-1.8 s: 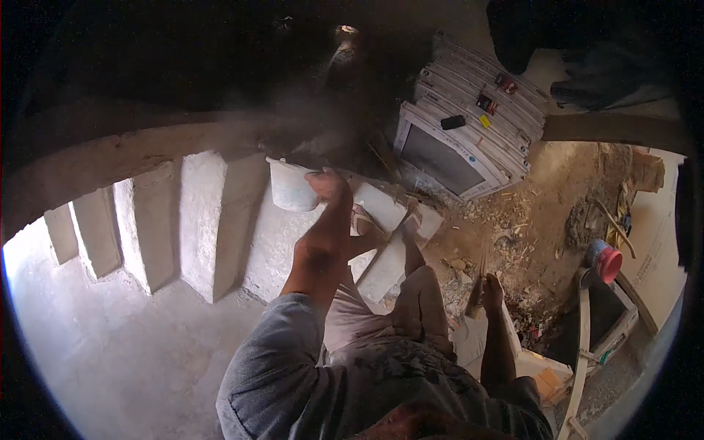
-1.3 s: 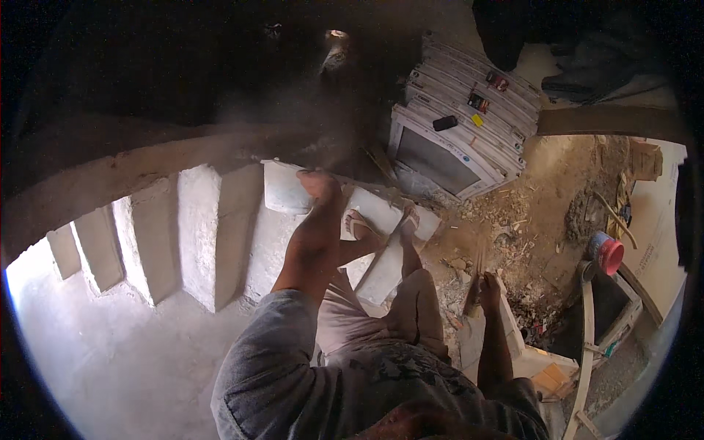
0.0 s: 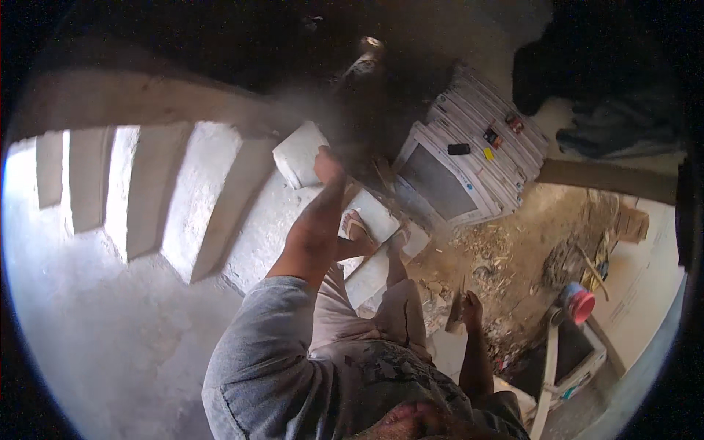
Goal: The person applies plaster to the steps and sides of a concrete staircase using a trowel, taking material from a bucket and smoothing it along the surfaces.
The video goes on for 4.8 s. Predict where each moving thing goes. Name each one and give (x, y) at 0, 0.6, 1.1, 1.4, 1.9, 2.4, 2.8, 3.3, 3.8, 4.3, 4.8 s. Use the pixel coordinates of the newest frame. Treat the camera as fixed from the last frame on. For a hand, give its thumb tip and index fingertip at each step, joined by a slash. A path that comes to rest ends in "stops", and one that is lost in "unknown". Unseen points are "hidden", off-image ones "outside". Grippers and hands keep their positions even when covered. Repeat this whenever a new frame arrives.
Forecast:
white plastic bucket: (301, 154) (287, 142) (252, 83) (276, 121) (299, 153) (313, 283) (320, 305) (314, 322) (317, 319) (314, 328) (314, 327)
flat plastering trowel: (456, 308) (478, 268) (480, 263) (486, 272) (472, 244) (440, 233) (331, 272) (282, 294) (275, 272) (258, 268) (254, 263)
left hand: (330, 148)/(327, 149) (310, 156)/(307, 153) (258, 137)/(260, 129) (263, 146)/(262, 141) (301, 161)/(294, 172) (314, 292)/(315, 299) (322, 318)/(325, 322) (318, 334)/(321, 337) (320, 340)/(321, 342) (318, 343)/(318, 345) (318, 344)/(319, 349)
right hand: (463, 295)/(466, 286) (482, 269)/(484, 258) (483, 263)/(485, 252) (490, 269)/(492, 260) (475, 243)/(474, 232) (439, 229)/(444, 221) (329, 270)/(336, 260) (275, 286)/(283, 283) (273, 274)/(277, 273) (258, 262)/(263, 260) (252, 260)/(257, 256)

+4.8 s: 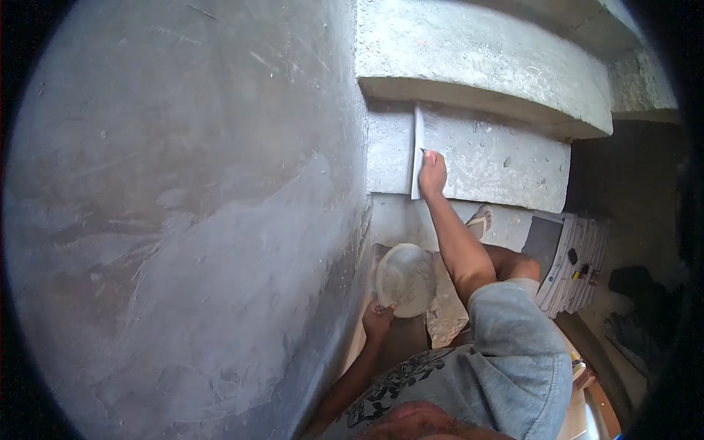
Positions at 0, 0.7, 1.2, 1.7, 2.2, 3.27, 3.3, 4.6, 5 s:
white plastic bucket: (406, 280) (409, 278) (407, 279) (409, 281) (406, 283) (418, 267) (418, 267) (413, 261) (437, 230)
flat plastering trowel: (418, 152) (388, 165) (486, 161) (475, 155) (401, 198) (500, 158) (510, 161) (529, 181) (480, 171)
left hand: (393, 302)/(386, 307) (396, 300)/(389, 302) (395, 299)/(389, 298) (393, 302)/(384, 302) (391, 302)/(385, 304) (393, 291)/(383, 297) (392, 289)/(382, 296) (381, 285)/(375, 284) (394, 261)/(388, 262)
right hand: (427, 149)/(427, 150) (402, 159)/(404, 159) (490, 164)/(489, 163) (481, 151)/(479, 151) (420, 187)/(417, 187) (510, 154)/(508, 153) (520, 158)/(518, 157) (538, 183)/(534, 181) (500, 169)/(497, 168)

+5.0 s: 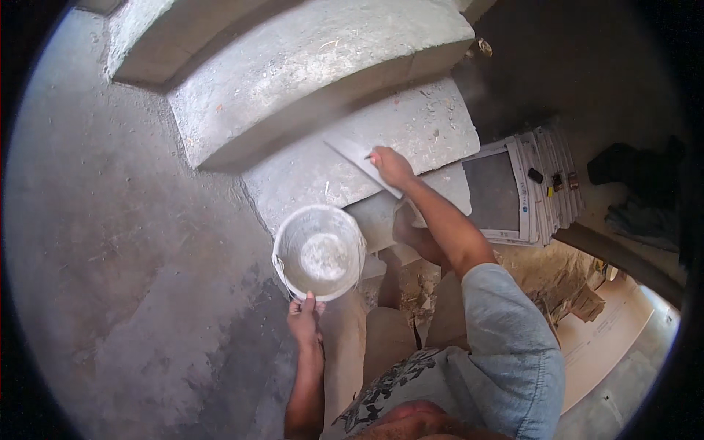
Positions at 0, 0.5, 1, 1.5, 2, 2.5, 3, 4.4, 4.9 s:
white plastic bucket: (319, 253) (300, 176) (310, 180) stops
flat plastering trowel: (362, 165) (423, 131) (466, 116) (415, 157) (419, 177) (464, 164) (466, 146) (433, 116) (393, 154)
left hand: (309, 291)/(308, 293) (298, 219)/(295, 222) (305, 249)/(310, 245) (362, 322)/(360, 321) (371, 343)/(365, 343) (404, 318)/(395, 318) (401, 293)/(383, 291) (426, 244)/(399, 241) (431, 246)/(404, 242)
right hand: (379, 151)/(379, 151) (441, 128)/(440, 126) (477, 116)/(476, 116) (434, 152)/(433, 150) (441, 171)/(442, 165) (481, 160)/(478, 155) (481, 152)/(480, 144) (450, 116)/(451, 109) (407, 144)/(406, 139)

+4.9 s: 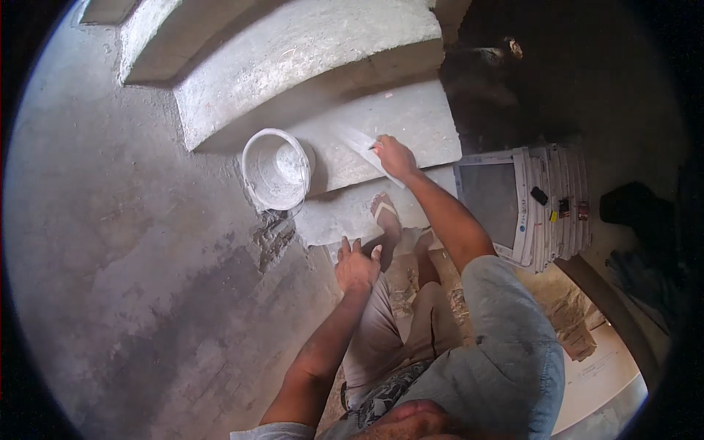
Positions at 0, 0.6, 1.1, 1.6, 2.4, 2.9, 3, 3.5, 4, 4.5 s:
flat plastering trowel: (367, 152) (373, 148) (464, 120) (468, 121) (453, 151) (461, 179) (452, 176) (422, 199) (346, 242) (340, 226)
left hand: (380, 247)/(358, 237) (379, 253)/(358, 244) (383, 252)/(363, 245) (381, 252)/(360, 245) (380, 256)/(360, 249) (379, 261)/(359, 254) (376, 264)/(356, 257) (366, 283)/(350, 278) (364, 300)/(350, 290) (349, 298)/(337, 285)
right hand: (383, 143)/(385, 138) (395, 141)/(396, 135) (471, 116)/(472, 115) (475, 121)/(479, 116) (463, 156)/(468, 148) (468, 179)/(473, 172) (464, 181)/(469, 173) (437, 213)/(444, 201) (356, 244)/(359, 235) (343, 232)/(347, 224)

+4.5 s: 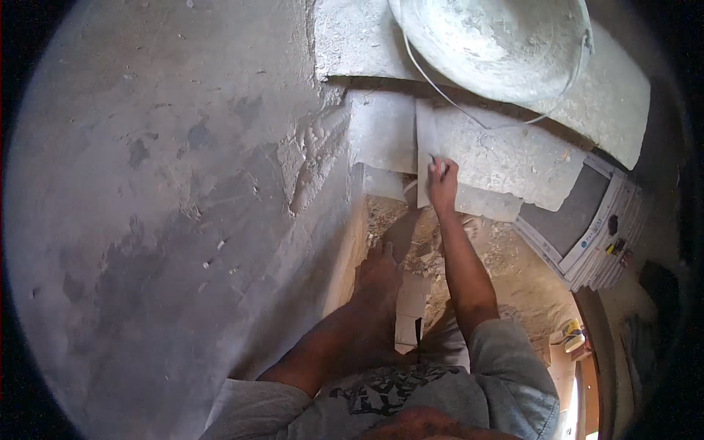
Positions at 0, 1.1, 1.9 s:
flat plastering trowel: (426, 152) (470, 156) (455, 133)
left hand: (403, 264)/(388, 238) (414, 240)/(404, 216) (415, 257)/(392, 240)
right hand: (428, 163)/(438, 154) (479, 151)/(479, 147) (461, 138)/(468, 133)

